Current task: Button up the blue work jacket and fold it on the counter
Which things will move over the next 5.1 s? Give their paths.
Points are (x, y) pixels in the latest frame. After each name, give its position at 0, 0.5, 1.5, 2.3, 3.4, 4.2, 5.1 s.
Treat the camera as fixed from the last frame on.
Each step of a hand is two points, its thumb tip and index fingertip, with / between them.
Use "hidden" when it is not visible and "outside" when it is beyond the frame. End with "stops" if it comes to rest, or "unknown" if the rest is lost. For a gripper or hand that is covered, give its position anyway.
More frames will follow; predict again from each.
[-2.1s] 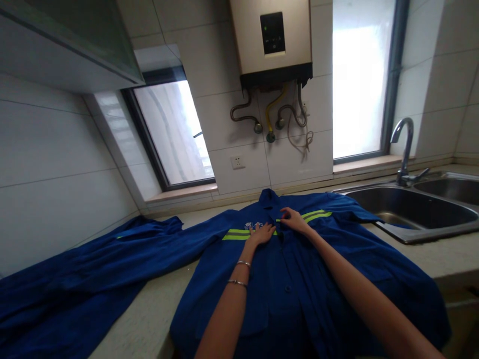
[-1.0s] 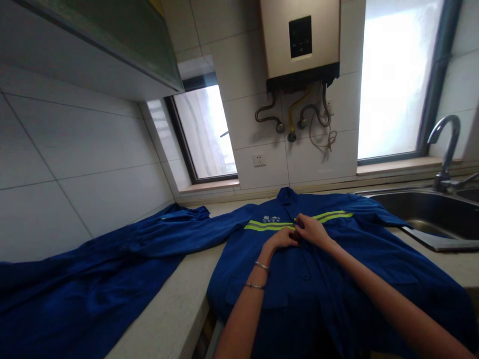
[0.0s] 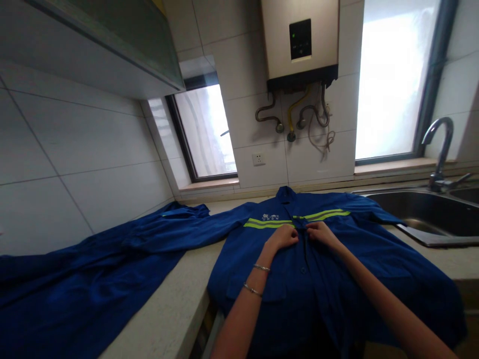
left hand: (296, 239)/(298, 241) (301, 233)/(302, 234) (301, 229)/(291, 225) (297, 236)/(297, 228) (302, 229)/(293, 224) stops

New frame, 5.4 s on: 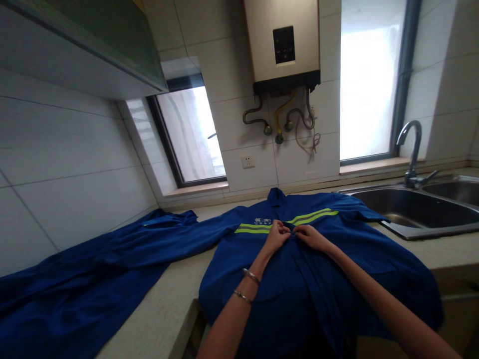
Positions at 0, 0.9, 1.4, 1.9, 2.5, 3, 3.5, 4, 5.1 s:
left hand: (291, 235)/(284, 227) (291, 232)/(285, 226) (289, 232)/(284, 227) (294, 242)/(296, 242) (299, 275)/(301, 278) (298, 261)/(304, 259) (295, 261)/(292, 256) stops
right hand: (297, 234)/(293, 235) (294, 235)/(294, 234) (295, 241)/(295, 240) (310, 270)/(301, 261) (316, 268)/(304, 256) (309, 262)/(301, 250) (306, 262)/(298, 254) (303, 266)/(297, 259) (304, 264)/(299, 253)

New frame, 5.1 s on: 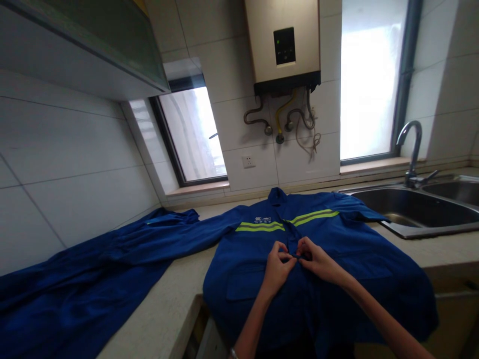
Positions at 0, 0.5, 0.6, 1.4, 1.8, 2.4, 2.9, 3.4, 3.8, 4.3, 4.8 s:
left hand: (296, 259)/(288, 253) (297, 261)/(287, 253) (297, 261)/(286, 253) (298, 261)/(287, 252) (296, 257)/(286, 251) (295, 256)/(284, 248) (301, 261)/(290, 251) (296, 255)/(286, 249) (291, 260)/(286, 258) (304, 336)/(307, 334) (309, 320)/(302, 303)
right hand: (302, 261)/(298, 250) (302, 262)/(296, 245) (302, 262)/(296, 244) (302, 262)/(294, 248) (304, 263)/(295, 245) (302, 261)/(298, 248) (299, 256)/(301, 248) (313, 288)/(312, 276) (320, 337)/(310, 322) (334, 343)/(323, 335) (341, 316)/(355, 336)

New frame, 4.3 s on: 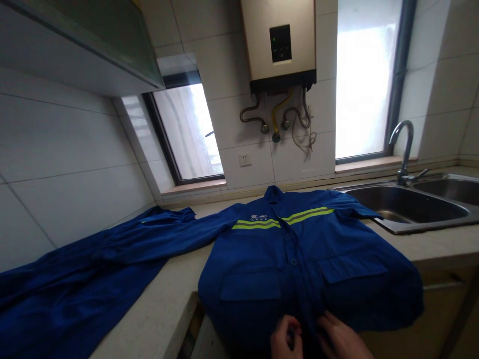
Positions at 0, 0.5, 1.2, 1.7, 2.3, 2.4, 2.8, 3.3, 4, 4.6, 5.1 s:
left hand: (298, 329)/(301, 327) (303, 314)/(297, 298) (302, 321)/(310, 319) (305, 284)/(307, 284) (298, 289)/(301, 292) (298, 290)/(302, 289) (299, 296)/(309, 283) (293, 287)/(300, 279) (293, 295)/(300, 282) (307, 297)/(297, 273) (308, 284)/(302, 260)
right hand: (327, 335)/(316, 327) (333, 308)/(345, 327) (342, 307)/(329, 276) (326, 284)/(314, 265) (316, 297)/(306, 275) (317, 294)/(307, 276) (311, 287)/(304, 282) (312, 285)/(301, 272) (313, 267)/(309, 267) (310, 251)/(311, 257) (326, 292)/(325, 264)

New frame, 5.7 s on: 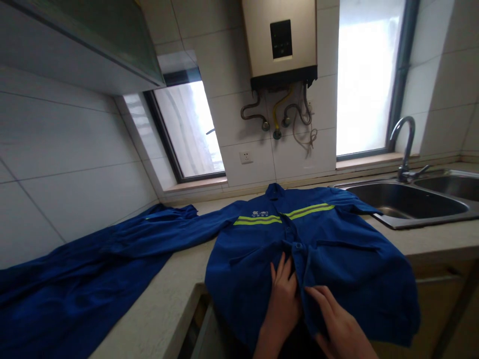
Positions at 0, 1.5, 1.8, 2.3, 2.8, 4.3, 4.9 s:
left hand: (299, 287)/(303, 259) (292, 290)/(303, 283) (301, 291)/(311, 285) (295, 278)/(307, 279) (298, 278)/(309, 272) (301, 270)/(302, 268) (305, 273)/(305, 269)
right hand: (319, 329)/(306, 293) (330, 264)/(322, 268) (320, 258)/(315, 259) (314, 260)/(313, 261) (315, 264)/(312, 265) (309, 263)/(302, 261) (310, 263)/(305, 266)

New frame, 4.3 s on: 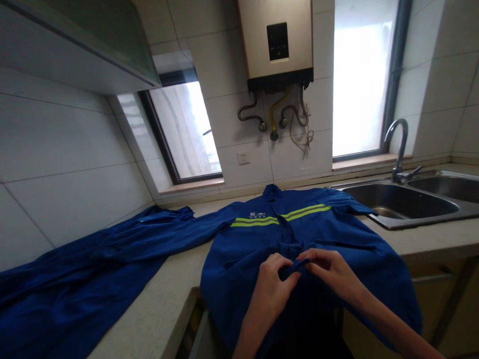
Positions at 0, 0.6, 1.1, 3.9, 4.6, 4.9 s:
blue work jacket with yellow stripes: (293, 246) (292, 246) (293, 246) (287, 245) (280, 243) (281, 244)
left hand: (298, 273)/(299, 271) (302, 276)/(301, 271) (299, 273)/(300, 268) (281, 219)/(277, 211) (253, 219)/(251, 213) (246, 216)/(244, 213)
right hand: (305, 266)/(298, 264) (307, 266)/(302, 269) (303, 265)/(298, 266) (291, 299)/(281, 299) (275, 210)/(276, 205) unknown

